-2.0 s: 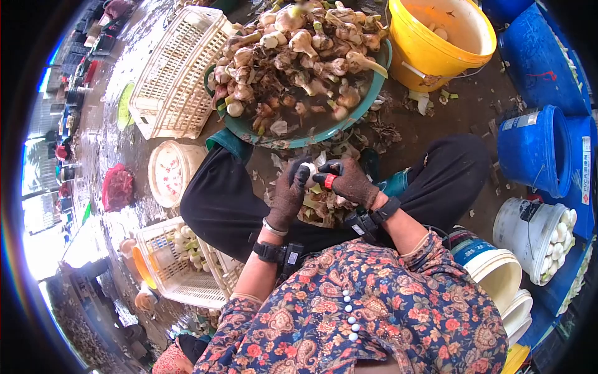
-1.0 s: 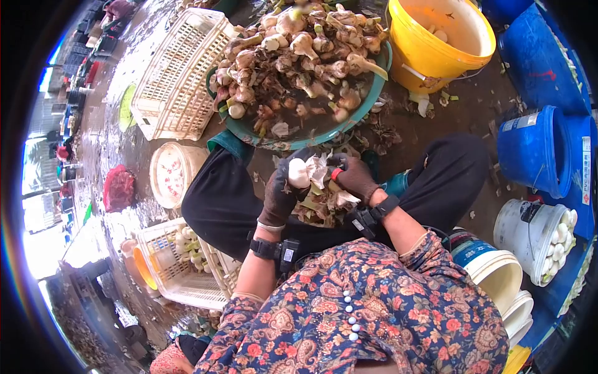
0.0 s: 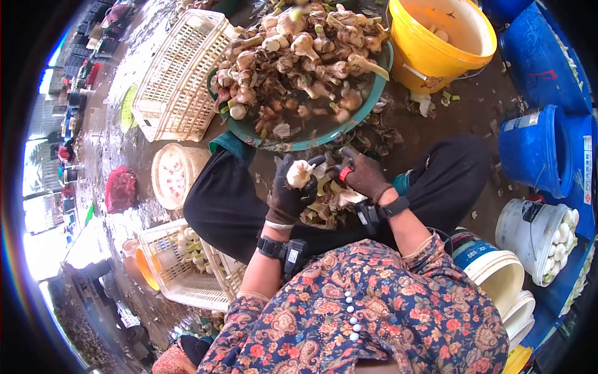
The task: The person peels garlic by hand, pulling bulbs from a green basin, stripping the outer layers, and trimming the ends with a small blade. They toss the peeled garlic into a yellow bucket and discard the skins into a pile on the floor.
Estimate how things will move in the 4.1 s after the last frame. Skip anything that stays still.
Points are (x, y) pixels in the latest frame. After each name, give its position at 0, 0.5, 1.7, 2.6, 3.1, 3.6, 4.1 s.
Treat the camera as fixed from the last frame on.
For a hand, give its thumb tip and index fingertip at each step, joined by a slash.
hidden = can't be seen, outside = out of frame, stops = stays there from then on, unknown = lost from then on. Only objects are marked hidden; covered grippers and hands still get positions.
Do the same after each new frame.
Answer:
white garlic bulb: (299, 174) (302, 169) (326, 160) hidden hidden hidden hidden
small garlic bulb: hidden hidden hidden (319, 143) (327, 157) (334, 162) (319, 171)
left hand: (288, 159)/(316, 164) (308, 178)/(300, 154) (307, 163)/(299, 161) (319, 156)/(319, 128) (330, 170)/(329, 160) (335, 174)/(328, 160) (319, 179)/(323, 163)
right hand: (336, 169)/(342, 160) (322, 179)/(313, 181) (335, 151)/(320, 161) (318, 131)/(322, 135) (336, 160)/(336, 164) (336, 165)/(337, 165) (334, 170)/(322, 153)

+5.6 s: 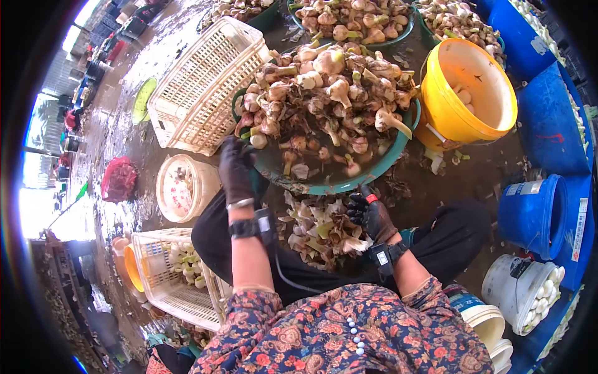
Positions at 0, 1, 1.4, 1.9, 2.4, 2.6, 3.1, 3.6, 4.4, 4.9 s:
garlic bulb with green stem: hidden (339, 211) (350, 208) (343, 212) (360, 201) (369, 198) (374, 209) (371, 221) (365, 242) (347, 228)
garlic bulb with green stem: hidden hidden hidden hidden hidden hidden hidden (350, 199) (350, 223) (336, 210)
left hand: (254, 152)/(246, 142) (347, 222)/(342, 205) (350, 222)/(344, 198) (329, 217)/(326, 197) (320, 221)/(326, 220) (317, 243)/(318, 238) (364, 169)/(355, 161) (353, 211)/(351, 191) (344, 218)/(347, 209) (328, 215)/(323, 201)
right hand: (366, 185)/(354, 198) (353, 202)/(348, 211) (361, 198)/(348, 206) (353, 216)/(343, 201) (374, 188)/(362, 191) (383, 188)/(370, 193) (383, 189)/(375, 186) (359, 193)/(358, 195) (355, 235)/(347, 214) (345, 224)/(342, 203)

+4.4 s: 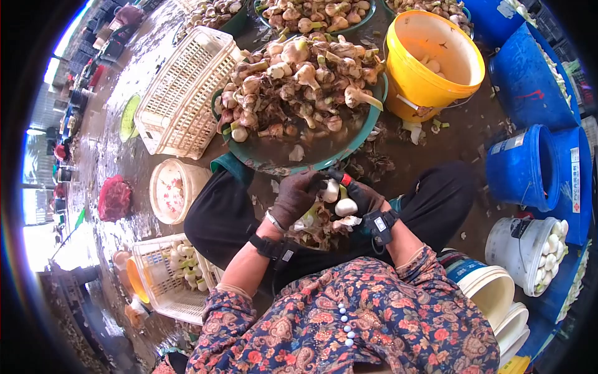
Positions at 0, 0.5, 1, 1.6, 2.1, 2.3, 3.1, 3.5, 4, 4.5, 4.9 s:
garlic bulb with green stem: (346, 208) (327, 197) (346, 196) (338, 197) (351, 189) (345, 194) hidden hidden hidden hidden hidden
garlic bulb with green stem: (329, 191) (315, 182) (314, 187) (317, 179) (327, 169) (321, 181) (174, 101) hidden hidden hidden hidden
left hand: (323, 188)/(325, 178) (309, 188)/(302, 176) (296, 186)/(291, 174) (299, 188)/(295, 174) (266, 171)/(269, 159) (318, 178)/(316, 168) (194, 111)/(204, 98) (320, 140)/(309, 132) (331, 180)/(321, 163) (333, 182)/(330, 165) (327, 182)/(324, 176)
right hand: (335, 202)/(325, 182) (325, 194)/(319, 173) (339, 177)/(334, 183) (331, 183)/(326, 173) (342, 185)/(334, 169) (338, 184)/(331, 171) (344, 159)/(327, 169) (344, 156)/(333, 168) (336, 165)/(336, 172) (349, 158)/(331, 172) (327, 182)/(325, 177)

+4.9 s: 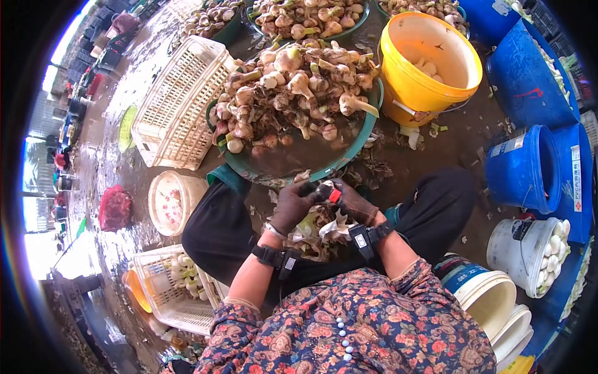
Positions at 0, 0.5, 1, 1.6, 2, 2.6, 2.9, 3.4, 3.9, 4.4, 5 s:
large garlic bulb with stem: hidden hidden hidden hidden hidden hidden hidden hidden (322, 170) (317, 195) (312, 187)
left hand: (322, 194)/(319, 188) (309, 201)/(314, 191) (307, 195)/(310, 195) (327, 197)/(321, 178) (201, 147)/(201, 146) (293, 138)/(280, 137) (290, 151)/(285, 143) (312, 158)/(311, 149) (326, 177)/(329, 163) (330, 205)/(326, 186) (321, 200)/(317, 182)
right hand: (323, 194)/(320, 189) (326, 195)/(316, 177) (315, 204)/(315, 190) (330, 179)/(325, 184) (337, 172)/(330, 181) (334, 177)/(329, 185) (331, 169)/(328, 182) (333, 175)/(326, 181) (335, 167)/(327, 178) (326, 185)/(330, 187) (329, 187)/(327, 198)

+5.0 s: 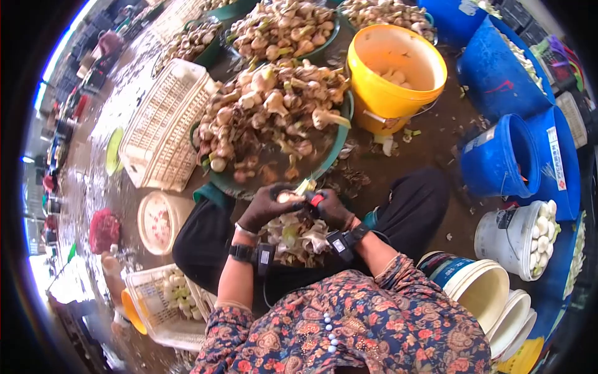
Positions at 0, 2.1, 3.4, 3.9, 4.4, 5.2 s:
large garlic bulb with stem: (291, 196) (325, 185) (295, 187) (308, 206) (292, 202) (345, 120)
left hand: (299, 207)/(294, 191) (264, 216)/(268, 214) (299, 202)/(299, 189) (303, 212)/(298, 202) (284, 199)/(287, 189) (278, 184)/(275, 171)
right hand: (306, 195)/(306, 206) (332, 181)/(321, 179) (307, 180)/(307, 193) (306, 192)/(301, 199) (299, 207)/(292, 194) (372, 130)/(347, 128)

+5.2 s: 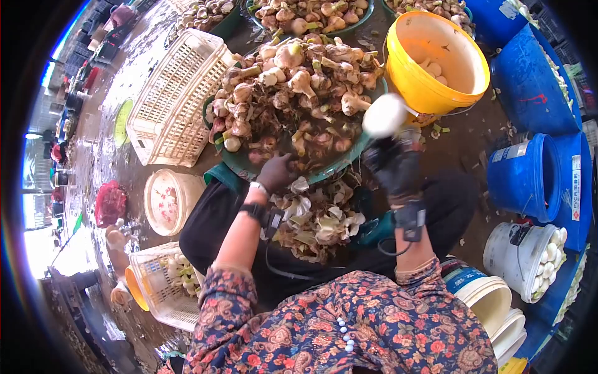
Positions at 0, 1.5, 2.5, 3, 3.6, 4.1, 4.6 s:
brownish garlic bulb: hidden (319, 195) (331, 207) (316, 192) (310, 202) (311, 201) (317, 189)
left hand: (298, 173)/(295, 158) (332, 212)/(325, 191) (325, 201)/(325, 195) (311, 185)/(316, 189) (301, 188)/(300, 186) (297, 198)/(287, 179) (295, 194)/(297, 187)
right hand: (413, 131)/(385, 124) (331, 190)/(331, 190) (324, 200)/(327, 205) (326, 197)/(325, 182) (321, 192)/(312, 197) (317, 208)/(310, 192) (339, 179)/(329, 179)

